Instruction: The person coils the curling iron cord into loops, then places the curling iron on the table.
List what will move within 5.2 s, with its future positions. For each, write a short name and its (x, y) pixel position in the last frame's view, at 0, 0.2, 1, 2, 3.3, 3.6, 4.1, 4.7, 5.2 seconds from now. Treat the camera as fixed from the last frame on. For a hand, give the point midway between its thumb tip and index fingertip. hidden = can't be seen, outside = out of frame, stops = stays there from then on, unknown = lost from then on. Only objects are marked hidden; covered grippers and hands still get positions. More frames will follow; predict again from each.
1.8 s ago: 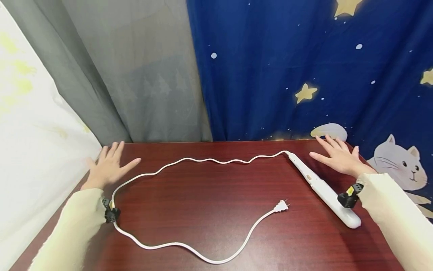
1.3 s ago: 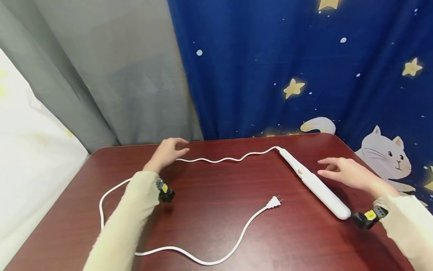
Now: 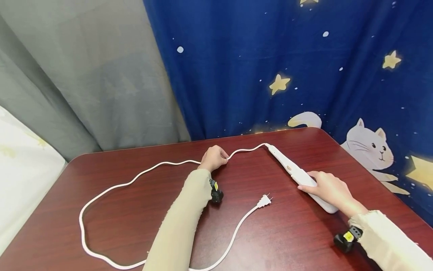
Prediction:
white curling iron with cord: (300, 175) (300, 175) (294, 136) (283, 123) (253, 160) (255, 149) (255, 161) (249, 188) (250, 178)
left hand: (224, 160) (223, 159) (217, 150) (234, 159) (214, 160) (209, 167) (204, 177) (200, 165) (206, 168)
right hand: (299, 182) (300, 181) (300, 143) (287, 128) (260, 162) (264, 154) (264, 165) (257, 188) (258, 180)

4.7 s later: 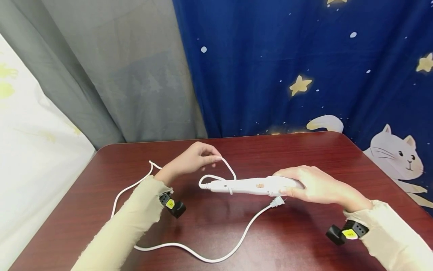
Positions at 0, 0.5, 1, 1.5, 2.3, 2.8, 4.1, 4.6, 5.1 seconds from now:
white curling iron with cord: (265, 186) (266, 177) (267, 163) (271, 155) (269, 178) (264, 191) (272, 156) (276, 149) (270, 171)
left hand: (217, 161) (223, 164) (230, 175) (226, 169) (218, 170) (220, 167) (225, 165) (222, 176) (220, 177)
right hand: (272, 187) (274, 179) (276, 168) (281, 160) (278, 178) (272, 191) (283, 160) (287, 155) (281, 175)

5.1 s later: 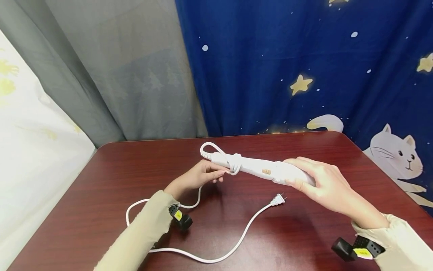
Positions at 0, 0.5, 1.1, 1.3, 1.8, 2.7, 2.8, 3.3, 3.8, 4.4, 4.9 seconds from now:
white curling iron with cord: (271, 170) (270, 188) (261, 203) (261, 200) (257, 189) (278, 147) (281, 145) (274, 157) (269, 183) (262, 203) (258, 193)
left hand: (221, 175) (219, 169) (214, 156) (213, 153) (225, 171) (219, 175) (218, 175) (223, 183) (215, 174) (215, 161) (226, 171)
right hand: (282, 173) (279, 188) (269, 202) (269, 200) (267, 188) (289, 153) (292, 151) (286, 162) (280, 184) (270, 202) (267, 191)

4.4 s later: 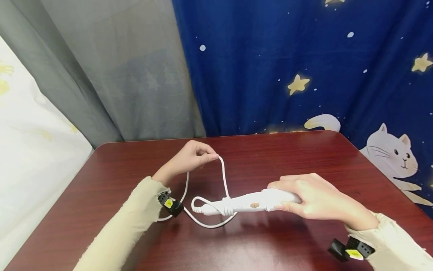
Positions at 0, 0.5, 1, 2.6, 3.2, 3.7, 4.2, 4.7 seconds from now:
white curling iron with cord: (259, 202) (255, 191) (264, 159) (266, 180) (259, 207) (262, 197) (263, 180) (261, 170)
left hand: (213, 160) (223, 169) (227, 174) unknown
right hand: (267, 200) (264, 190) (273, 164) (276, 180) (267, 206) (272, 194) (274, 180) (270, 170)

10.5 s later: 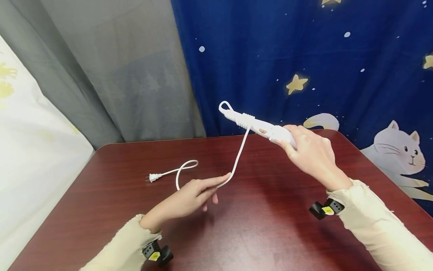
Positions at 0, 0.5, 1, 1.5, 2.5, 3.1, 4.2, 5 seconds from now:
white curling iron with cord: (267, 130) (266, 137) (261, 154) (264, 170) (251, 200) (247, 187) (258, 141) (276, 129)
left hand: (220, 182) (221, 179) (224, 173) (212, 163) (210, 133) (213, 142) (234, 186) (224, 170)
right hand: (277, 135) (278, 141) (274, 156) (276, 169) (258, 199) (254, 186) (265, 146) (288, 134)

